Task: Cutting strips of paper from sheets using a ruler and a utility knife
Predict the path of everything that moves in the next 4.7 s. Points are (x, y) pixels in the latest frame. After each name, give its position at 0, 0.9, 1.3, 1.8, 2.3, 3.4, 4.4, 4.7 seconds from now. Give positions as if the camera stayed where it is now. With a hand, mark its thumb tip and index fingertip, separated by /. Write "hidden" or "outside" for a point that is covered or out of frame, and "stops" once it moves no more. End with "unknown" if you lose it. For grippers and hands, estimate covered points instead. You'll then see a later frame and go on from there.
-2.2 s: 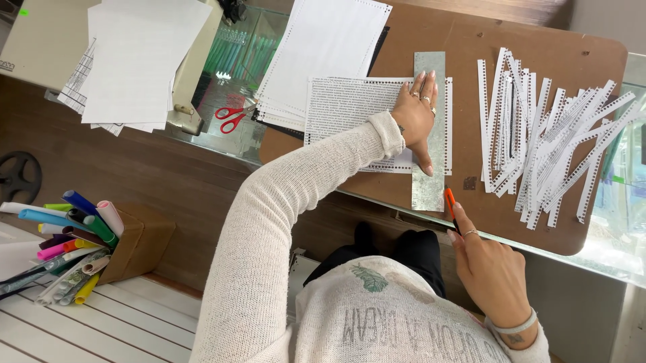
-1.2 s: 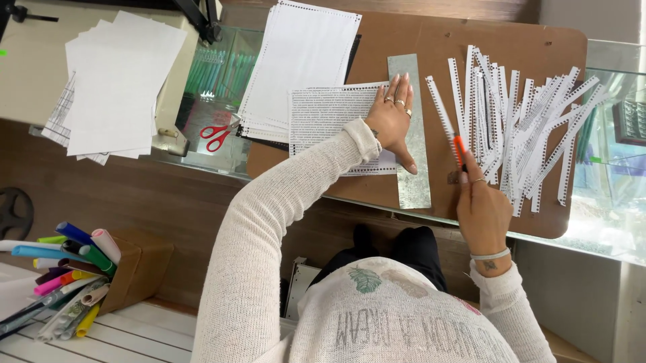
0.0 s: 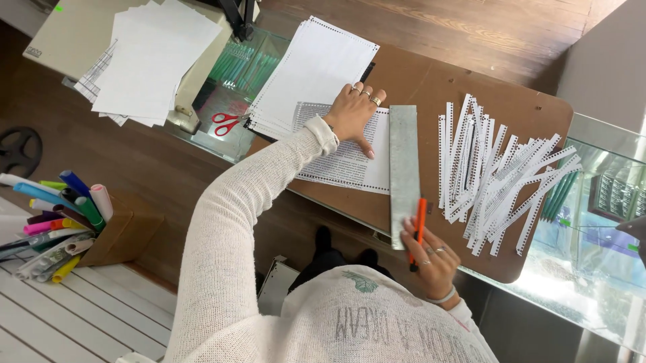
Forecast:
metal ruler: (405, 176) (454, 142) (455, 139) (413, 156) (392, 154) stops
orange utility knife: (419, 232) (486, 244) (500, 241) (451, 243) (402, 211) (426, 218) stops
printed sheet with perforated edges: (338, 148) (358, 82) (343, 134) (352, 146) stops
left hand: (372, 161)/(378, 99) (330, 61)/(330, 59) (318, 149)/(329, 152) (335, 171)/(348, 190) (391, 153)/(396, 123) (392, 183)/(399, 119) stops
right hand: (402, 238)/(401, 233) (458, 226)/(460, 226) (461, 232)/(461, 223) (412, 239)/(408, 228) (388, 221)/(376, 205) (383, 224)/(399, 218) stops

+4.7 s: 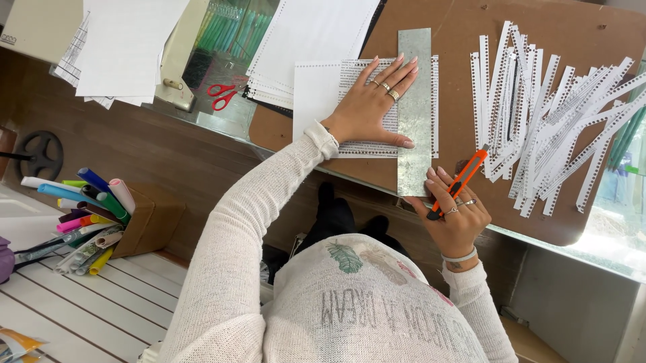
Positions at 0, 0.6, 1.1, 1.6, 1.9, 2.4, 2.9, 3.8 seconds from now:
orange utility knife: (459, 183) (460, 183) (462, 180) (457, 74) (442, 72) (440, 69) (438, 88) (435, 144)
left hand: (414, 149)/(417, 69) (413, 150)/(416, 69) (413, 150)/(416, 69) (413, 157)/(417, 68) (414, 158)/(420, 66) (412, 159)/(423, 67) (411, 162)/(420, 66) (411, 166)/(417, 66)
right hand: (407, 190)/(427, 184) (407, 190)/(427, 183) (406, 196)/(428, 182) (461, 100)/(461, 74) (446, 87)/(449, 67) (444, 87)/(444, 67) (442, 106)/(442, 85) (438, 169)/(441, 145)

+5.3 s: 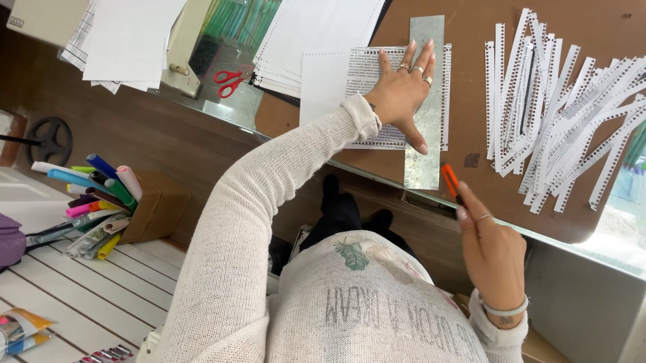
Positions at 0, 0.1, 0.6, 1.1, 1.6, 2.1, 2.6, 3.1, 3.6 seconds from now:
orange utility knife: (452, 185) (469, 174) (462, 158) (454, 160) (454, 151) (471, 143) (472, 129) (455, 94) (461, 83)
perforated paper strip: (446, 97) (446, 97) (446, 97) (446, 96) (448, 94) (455, 93) (449, 89) (449, 65) (453, 58)
right hand: (465, 213)/(465, 183) (476, 203)/(477, 173) (473, 184)/(472, 159) (470, 184)/(465, 160) (468, 178)/(466, 153) (478, 174)/(482, 149) (481, 160)/(483, 133) (466, 119)/(467, 95) (470, 108)/(471, 82)

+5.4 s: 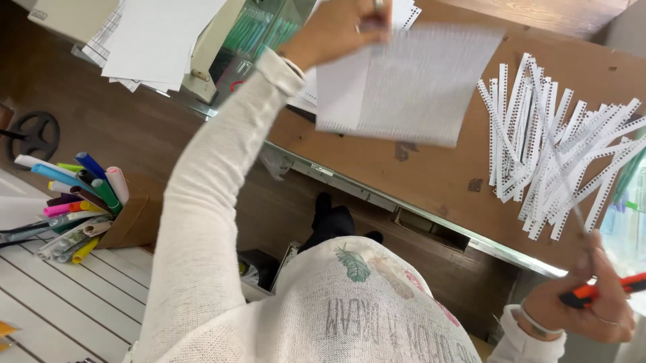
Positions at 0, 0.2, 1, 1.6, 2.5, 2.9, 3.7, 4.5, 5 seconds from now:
metal ruler: (558, 156) (592, 169) (455, 127) (439, 126) (445, 120) stops
orange utility knife: (606, 288) (606, 303) (482, 198) (452, 190) (489, 180) (486, 180) (467, 192) (471, 195) (468, 200)
printed sheet with perforated edges: (404, 83) (416, 51) (412, 121) (414, 117) (416, 116) stops
left hand: (390, 41)/(387, 30) (389, 9)/(389, 11) (377, 88)/(375, 104) (371, 102)/(380, 109) (448, 134)/(437, 75) (421, 166)/(460, 85) (454, 138)/(462, 69) (448, 113)/(455, 87) (446, 118)/(452, 90)
right hand: (599, 263)/(599, 250) (625, 267)/(622, 256) (451, 194)/(448, 192) (430, 199)/(425, 194) (427, 195)/(464, 169) (431, 201)/(457, 174) (436, 199)/(438, 193) (441, 194)/(445, 192) (441, 199)/(440, 198)

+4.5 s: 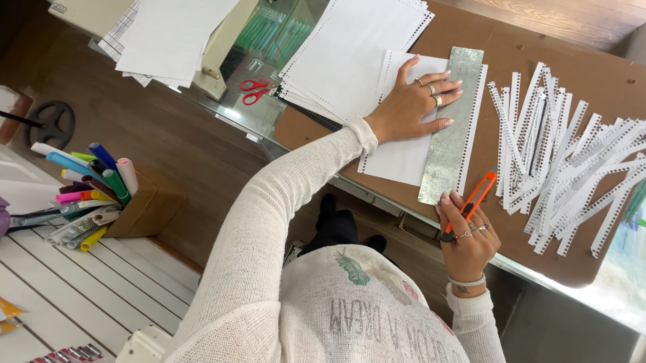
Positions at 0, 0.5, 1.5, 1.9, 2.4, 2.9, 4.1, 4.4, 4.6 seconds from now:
orange utility knife: (470, 205) (467, 209) (464, 221) stops
left hand: (452, 120)/(461, 95) (449, 126)/(457, 97) (439, 163)/(461, 88) (440, 164)/(461, 87) (439, 166)/(460, 88) stops
right hand: (440, 202)/(444, 200) (440, 207)/(438, 205) (436, 217)/(434, 217) (431, 217)/(434, 218) (432, 216)/(434, 218) stops

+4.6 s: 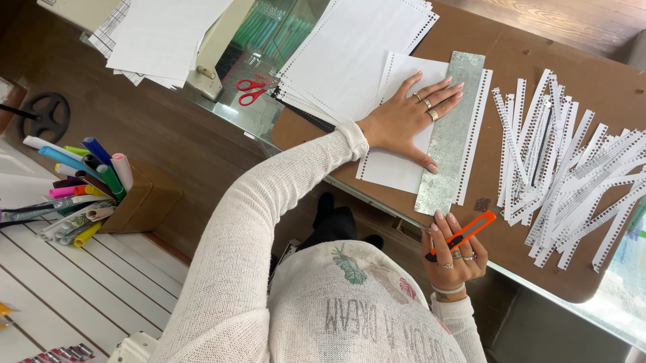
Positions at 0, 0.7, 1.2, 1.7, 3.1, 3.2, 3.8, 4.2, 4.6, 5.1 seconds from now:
right hand: (429, 227)/(428, 226) (430, 226)/(429, 226) (430, 230)/(433, 229) (434, 225)/(435, 228) (431, 228)/(432, 230) (435, 226)/(432, 229) (446, 224)/(433, 229) (447, 226)/(434, 228) (448, 224)/(435, 229) (438, 226)/(430, 224)

